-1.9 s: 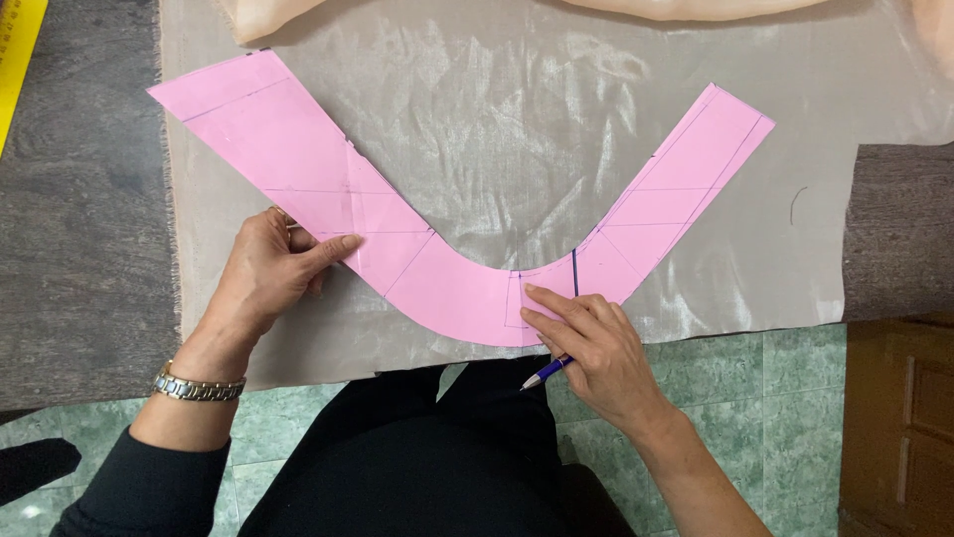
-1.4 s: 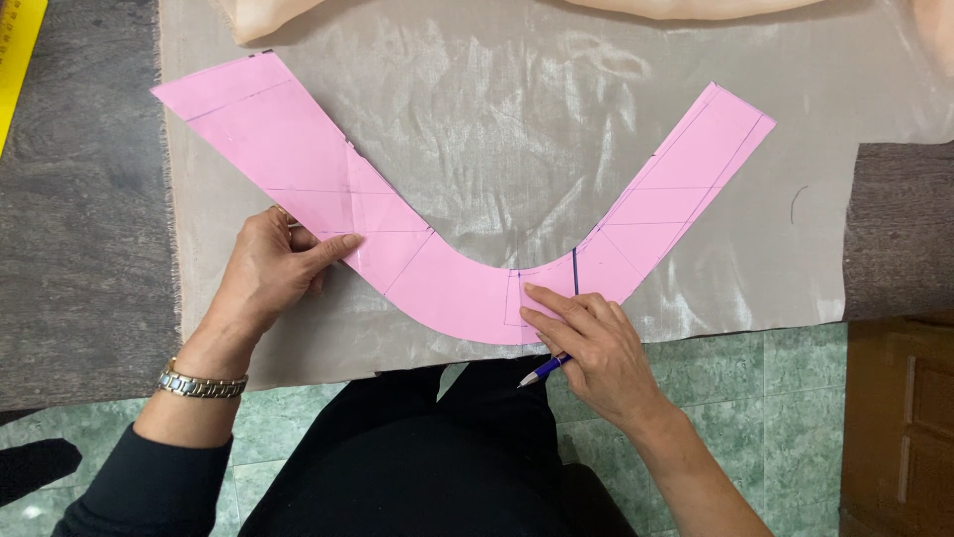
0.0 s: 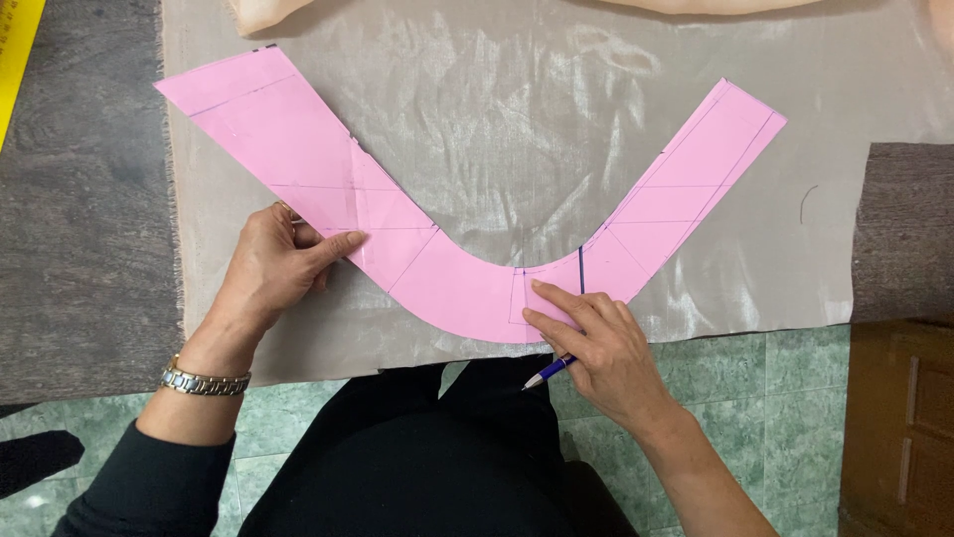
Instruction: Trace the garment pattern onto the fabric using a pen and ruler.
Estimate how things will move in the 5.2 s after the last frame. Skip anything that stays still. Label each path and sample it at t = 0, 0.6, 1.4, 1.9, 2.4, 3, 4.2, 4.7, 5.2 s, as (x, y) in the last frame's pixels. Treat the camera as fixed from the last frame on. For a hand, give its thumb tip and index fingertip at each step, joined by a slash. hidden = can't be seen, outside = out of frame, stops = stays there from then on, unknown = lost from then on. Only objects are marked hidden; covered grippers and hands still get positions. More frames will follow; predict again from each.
pink curved paper pattern: (486, 301) (487, 302) (494, 299) (482, 282) (470, 280) (468, 278) (495, 287) stops
blue pen: (552, 370) (548, 370) (554, 356) (548, 362) (609, 347) (875, 307) (654, 379) (633, 371) (635, 370)
left hand: (352, 240)/(333, 235) (320, 217)/(294, 224) (391, 240)/(346, 174) (487, 345)/(503, 321) (483, 342)/(524, 309) (470, 327)/(523, 308) (509, 340)/(524, 318) stops
right hand: (547, 333)/(528, 319) (576, 334)/(529, 312) (573, 336)/(528, 307) (572, 339)/(525, 305) (628, 320)/(592, 290) (847, 323)/(836, 294) (610, 370)/(626, 382) (594, 359)/(608, 374) (599, 356)/(608, 373)

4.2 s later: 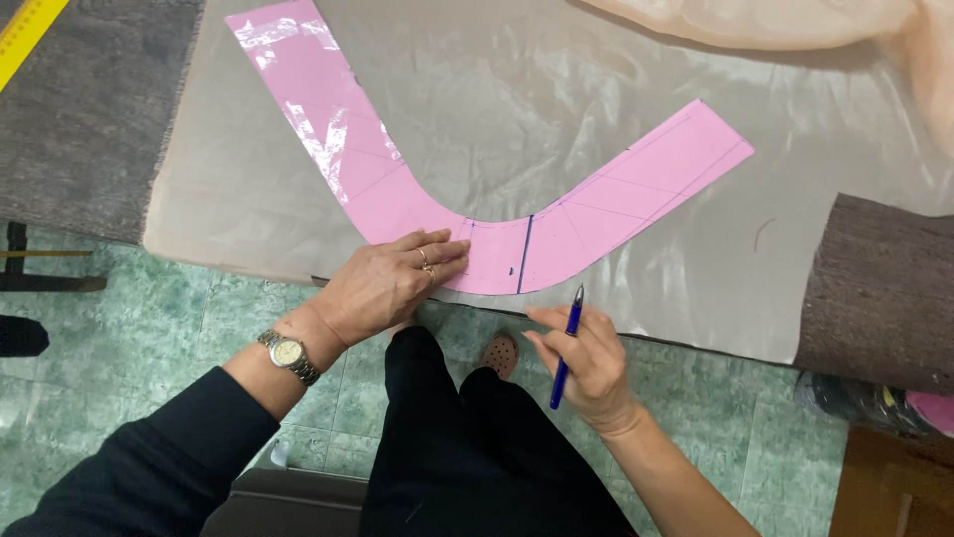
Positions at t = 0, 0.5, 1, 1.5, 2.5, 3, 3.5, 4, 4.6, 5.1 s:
blue pen: (566, 348) (547, 333) (548, 333) (549, 336) (575, 340) (562, 340) (578, 345) (689, 366) (685, 366) (733, 377)
right hand: (528, 331)/(538, 343) (513, 314)/(522, 329) (519, 312)/(522, 329) (522, 315)/(525, 333) (542, 320)/(549, 334) (533, 318)/(536, 331) (544, 324)/(553, 336) (652, 343)/(660, 355) (653, 341)/(662, 351) (690, 351)/(709, 361)

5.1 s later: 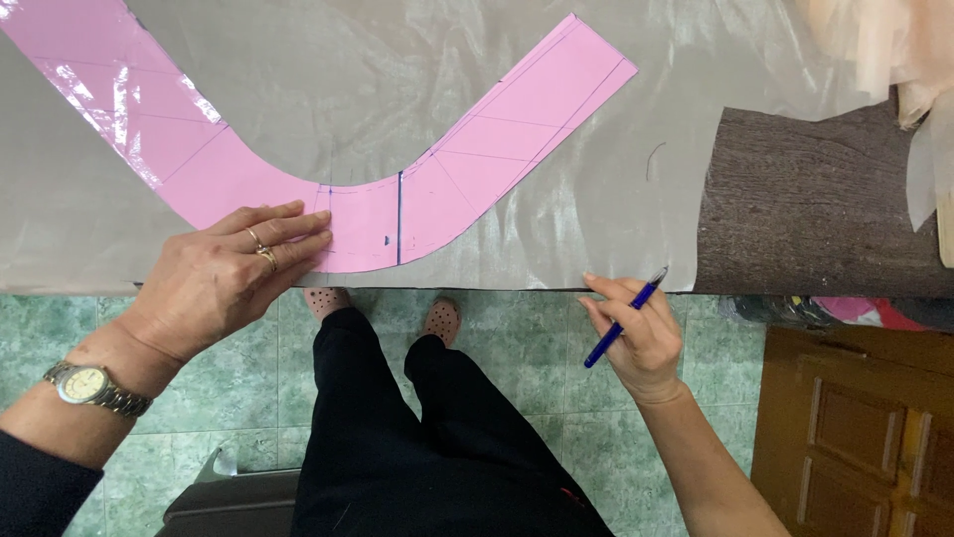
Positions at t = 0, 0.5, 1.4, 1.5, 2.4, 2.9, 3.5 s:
blue pen: (625, 319) (598, 314) (623, 315) (624, 315) (687, 329) (657, 322) (698, 326)
right hand: (583, 299)/(599, 307) (562, 295)/(573, 301) (588, 294)/(598, 297) (588, 294)/(597, 297) (652, 308)/(662, 313) (631, 296)/(635, 305) (662, 303)/(673, 310)

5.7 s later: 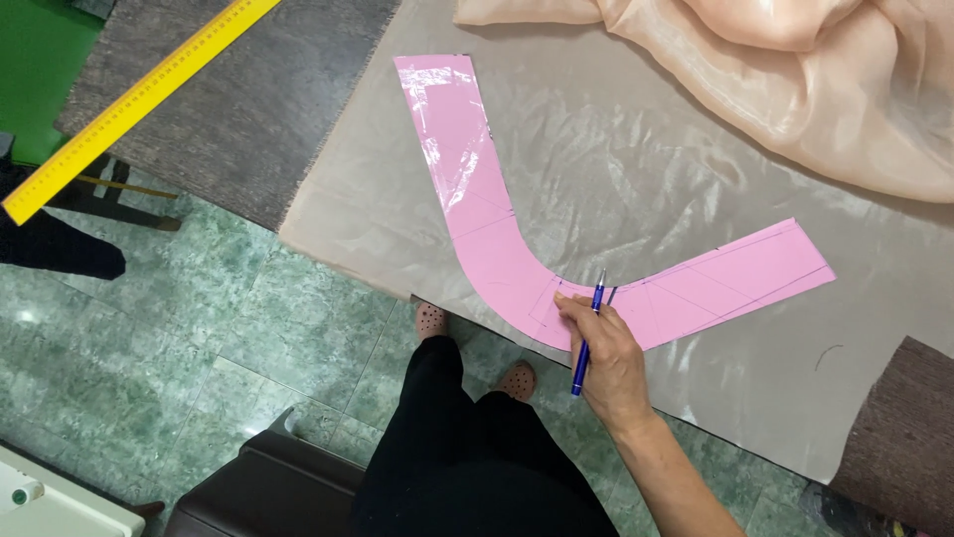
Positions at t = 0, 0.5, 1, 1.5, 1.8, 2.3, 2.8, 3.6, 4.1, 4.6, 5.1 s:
blue pen: (587, 336) (591, 335) (586, 333) (580, 339) (582, 335) (586, 340) (586, 337) (588, 338) (587, 338) (587, 341) (617, 334)
right hand: (568, 319)/(558, 313) (572, 319)/(561, 317) (569, 318)/(554, 311) (567, 324)/(555, 294) (565, 324)/(555, 297) (565, 328)/(557, 303) (565, 327)/(558, 309) (568, 332)/(562, 327) (568, 331)/(563, 330) (565, 332)/(560, 329) (582, 336)/(579, 317)

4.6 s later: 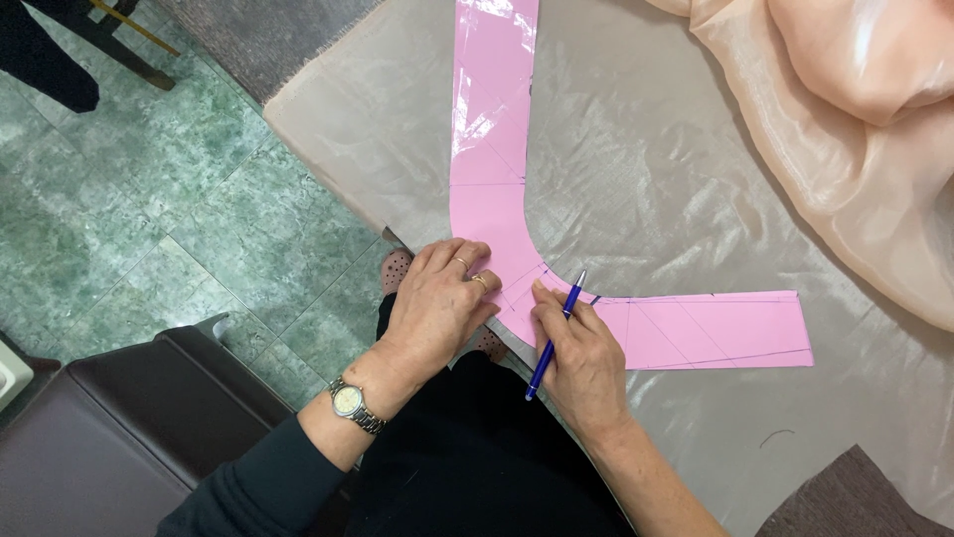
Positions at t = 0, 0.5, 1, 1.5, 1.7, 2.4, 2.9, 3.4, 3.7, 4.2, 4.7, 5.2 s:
blue pen: (555, 337) (590, 340) (841, 353) (903, 368) (893, 365) (876, 358) (876, 355) (879, 353) (877, 349) (869, 343) stops
right hand: (535, 321)/(531, 316) (552, 330)/(557, 309) (868, 327)/(809, 303) (872, 329)/(857, 334) (858, 327)/(839, 328) (840, 321)/(823, 326) (840, 320)/(824, 325) (841, 317)/(826, 324) (839, 315)/(824, 328) (816, 316)/(824, 327) (804, 323)/(819, 326) (805, 323)/(818, 326)

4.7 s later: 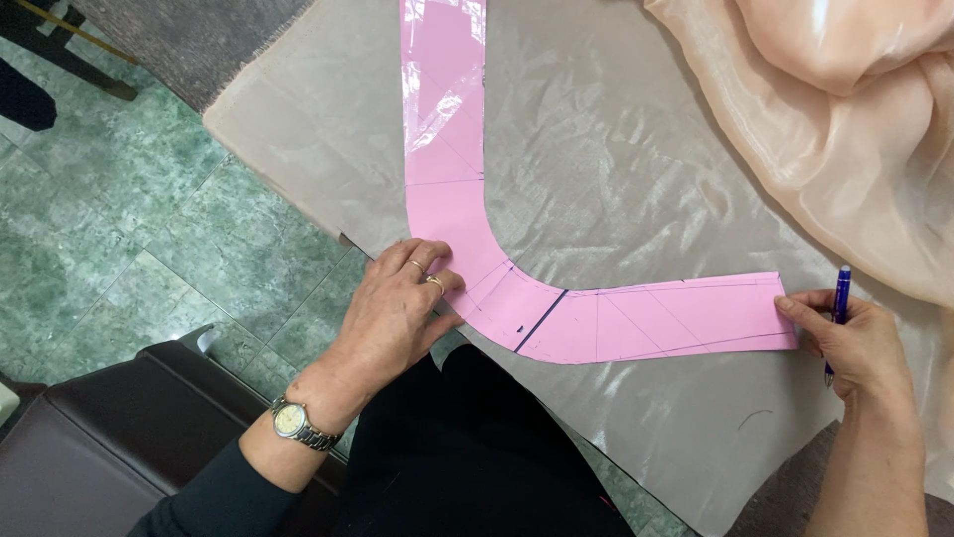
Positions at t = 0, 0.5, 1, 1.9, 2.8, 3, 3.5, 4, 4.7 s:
blue pen: (838, 315) (837, 314) (837, 315) (836, 314) (835, 311) (834, 312) (836, 308) (949, 331) (570, 322)
left hand: (462, 320)/(455, 285) (455, 321)/(456, 284) (451, 322)/(458, 286) (453, 319)/(456, 288) (454, 332)/(495, 289) (457, 326)/(496, 289) (436, 324)/(495, 286) (439, 311)/(496, 285) (440, 316)/(497, 287)
right hand: (778, 301)/(792, 303) (779, 301)/(791, 303) (780, 300)/(792, 303) (780, 300)/(792, 302) (778, 299)/(789, 302) (778, 299)/(790, 302) (780, 299)/(794, 298) outside/(892, 300) (539, 319)/(533, 289)

